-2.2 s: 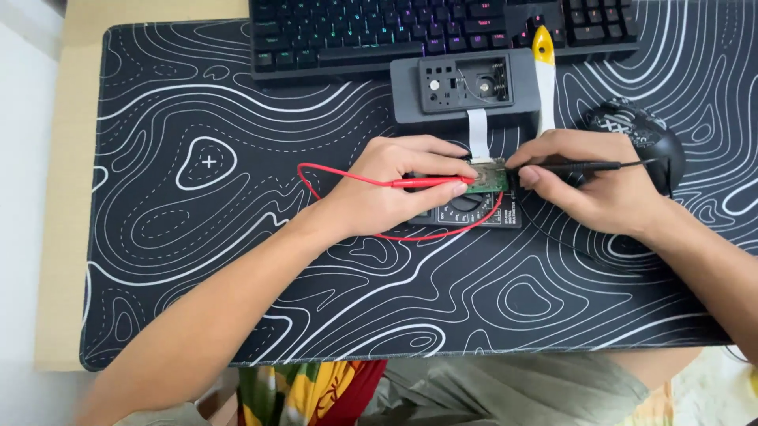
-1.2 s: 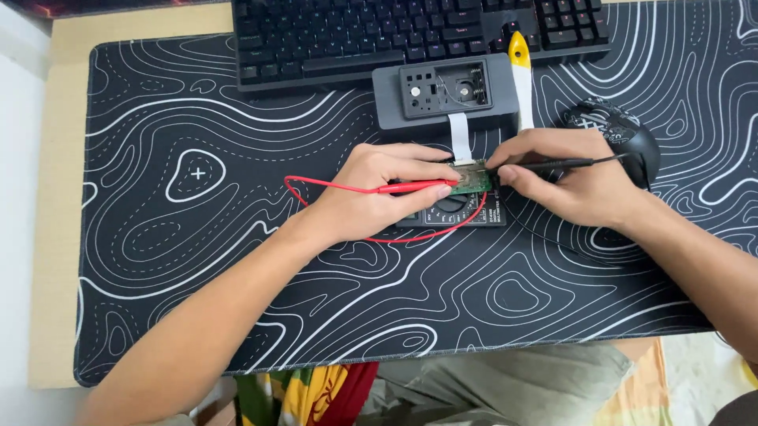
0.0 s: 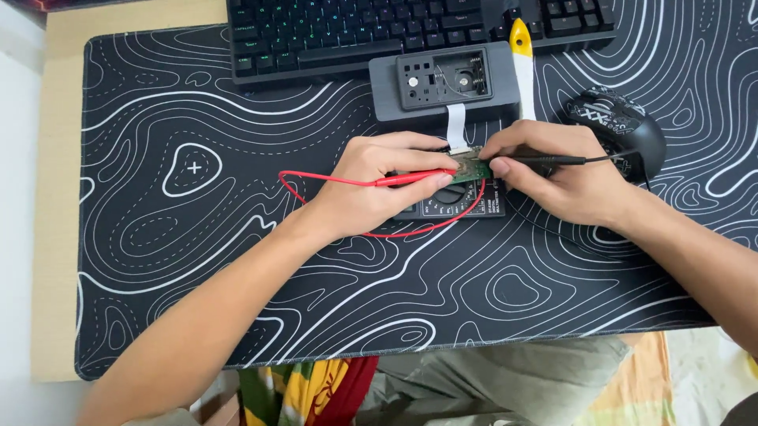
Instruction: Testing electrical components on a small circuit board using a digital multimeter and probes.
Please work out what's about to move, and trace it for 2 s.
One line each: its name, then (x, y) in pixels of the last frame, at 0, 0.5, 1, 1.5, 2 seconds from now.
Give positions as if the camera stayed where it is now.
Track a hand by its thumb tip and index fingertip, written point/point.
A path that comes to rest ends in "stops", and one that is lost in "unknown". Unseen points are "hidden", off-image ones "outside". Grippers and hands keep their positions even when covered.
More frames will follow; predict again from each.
black multimeter probe: (541, 160) (508, 149) (520, 139) (552, 157) (547, 154)
right hand: (496, 163)/(482, 153) (478, 235)/(468, 143) (496, 200)/(483, 128) (504, 164)/(490, 157) (499, 160)/(487, 154)

